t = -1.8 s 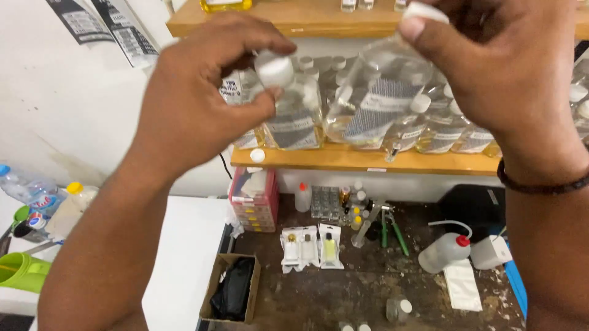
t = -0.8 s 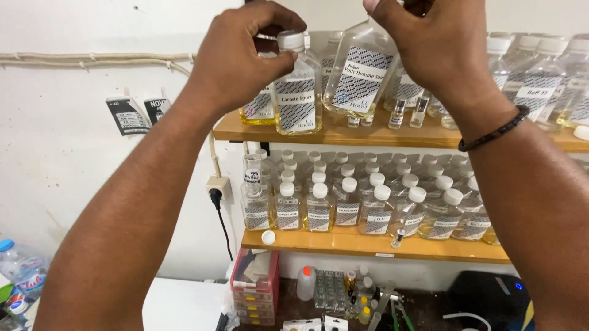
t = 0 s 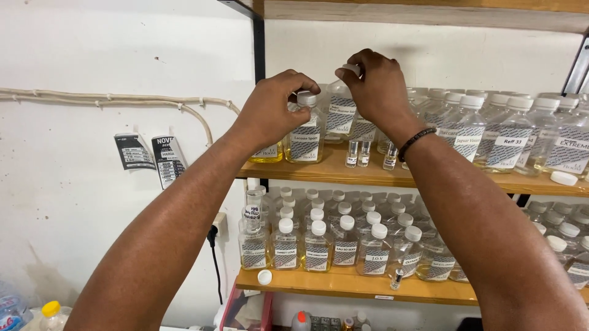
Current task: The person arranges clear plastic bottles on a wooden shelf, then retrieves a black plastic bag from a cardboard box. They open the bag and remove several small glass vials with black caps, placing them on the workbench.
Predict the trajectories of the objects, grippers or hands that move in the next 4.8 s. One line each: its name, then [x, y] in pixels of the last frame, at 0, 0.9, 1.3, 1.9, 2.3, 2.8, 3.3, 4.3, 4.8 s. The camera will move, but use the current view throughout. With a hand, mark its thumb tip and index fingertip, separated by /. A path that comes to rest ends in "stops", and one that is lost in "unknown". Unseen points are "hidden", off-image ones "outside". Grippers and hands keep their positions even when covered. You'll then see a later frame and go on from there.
clear bottle labeled Pour Homme: [341, 109] [340, 127] stops
clear bottle labeled Aigner Black: outside outside outside outside outside outside outside [356, 126] [362, 104]
clear bottle labeled Aquamarine: outside outside outside outside outside outside outside [433, 123] [403, 98]
left hand: [308, 114]/[318, 93] [310, 128]/[319, 88] [310, 133]/[322, 92] outside outside outside outside [353, 96]/[345, 85] [361, 77]/[350, 70]
right hand: [339, 70]/[350, 70] [346, 90]/[352, 83] [370, 107]/[373, 88] outside outside outside outside [453, 71]/[479, 99] [409, 60]/[428, 69]

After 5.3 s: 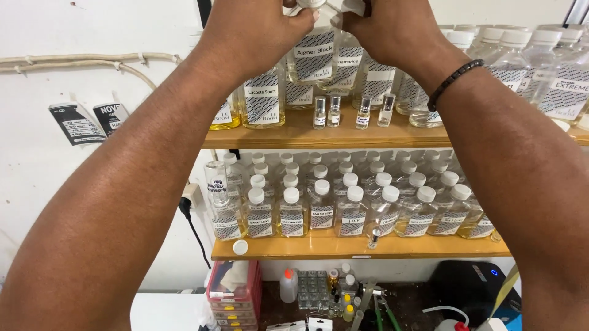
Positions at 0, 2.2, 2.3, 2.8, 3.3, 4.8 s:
clear bottle labeled Aquamarine: [346, 60] [365, 84] [365, 84] hidden hidden hidden
right hand: [334, 20]/[351, 2] [419, 120]/[411, 115] [436, 211]/[431, 205] outside outside outside/[370, 315]

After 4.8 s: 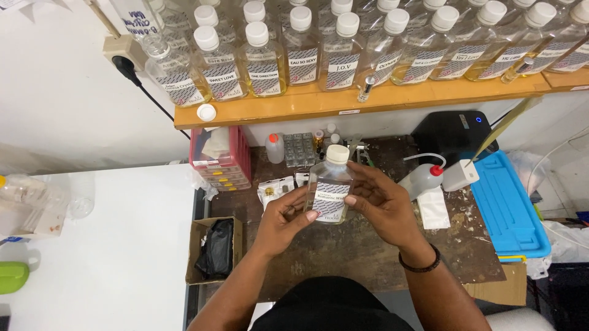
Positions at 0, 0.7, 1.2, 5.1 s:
clear bottle labeled Romantic Wish: [330, 188] [332, 190] [327, 215] hidden
left hand: [317, 213]/[316, 185] [315, 214]/[313, 185] [313, 214]/[308, 179] [315, 223]/[317, 219]
right hand: [349, 199]/[352, 165] [334, 212]/[337, 175] [332, 208]/[333, 175] [530, 121]/[554, 86]

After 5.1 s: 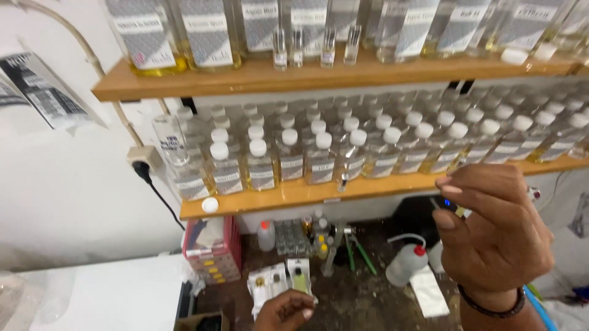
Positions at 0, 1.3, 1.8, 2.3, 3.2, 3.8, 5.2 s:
black plastic bag: [211, 324] [211, 324] [211, 324] [211, 324] [211, 324] [211, 324] outside
right hand: [439, 212]/[448, 191] outside outside/[321, 323] outside outside/[329, 325] outside/[329, 313] outside/[326, 315]

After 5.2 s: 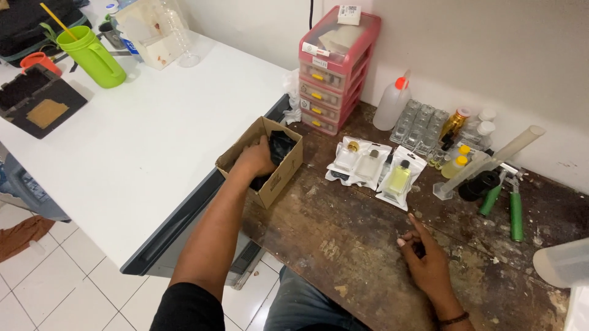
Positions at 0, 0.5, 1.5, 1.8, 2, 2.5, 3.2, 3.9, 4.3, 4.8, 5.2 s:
black plastic bag: [278, 149] [275, 147] [292, 137] [355, 210] [371, 228] [376, 226] [370, 222] [366, 225] [374, 225] [368, 225] [364, 226]
left hand: [275, 167]/[264, 136] [273, 162]/[270, 141] [285, 158]/[284, 125] [339, 220]/[354, 192] [352, 233]/[371, 211] [368, 240]/[385, 213] [350, 241]/[350, 198] [335, 215]/[343, 211] [341, 214]/[352, 209] [346, 219]/[357, 206] [342, 212]/[345, 208]
right hand: [401, 242]/[411, 214] [400, 242]/[411, 214] [400, 242]/[411, 215] [405, 244]/[416, 220] [409, 244]/[414, 226] [409, 244]/[407, 231] [418, 239]/[410, 232] [390, 246]/[391, 225] [394, 250]/[400, 232] [384, 250]/[391, 231] [379, 255]/[388, 235]

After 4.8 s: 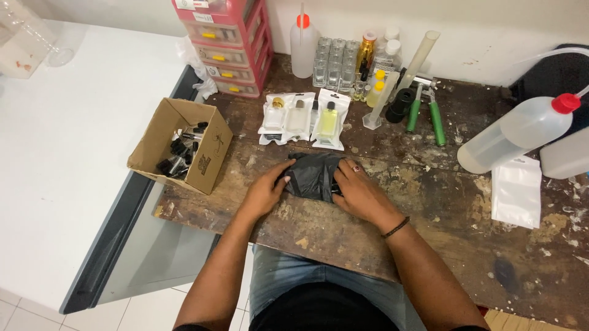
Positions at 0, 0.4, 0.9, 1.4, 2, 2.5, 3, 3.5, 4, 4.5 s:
black plastic bag: [313, 177] [311, 178] [307, 178] [305, 177] [300, 173] [304, 176] [301, 174] [301, 173] [305, 176] [288, 178]
bunch of small vials with thin white tubes: [336, 188] [335, 192] [331, 191] [326, 189] [321, 189] [322, 195] [320, 195] [323, 192] [334, 196] [340, 193]
left hand: [286, 178]/[294, 162] [283, 173]/[285, 167] [278, 184]/[282, 165] [280, 183]/[296, 161] [273, 174]/[278, 166] [279, 177]/[296, 163] [278, 172]/[284, 159] [271, 178]/[279, 168] [267, 179]/[274, 170] [253, 186]/[259, 175]
right hand: [333, 195]/[335, 175] [329, 201]/[333, 180] [324, 201]/[327, 178] [320, 200]/[322, 172] [315, 200]/[319, 178] [316, 203]/[319, 178] [316, 202]/[315, 181] [319, 201]/[319, 181] [331, 204]/[334, 189] [349, 210]/[341, 184]

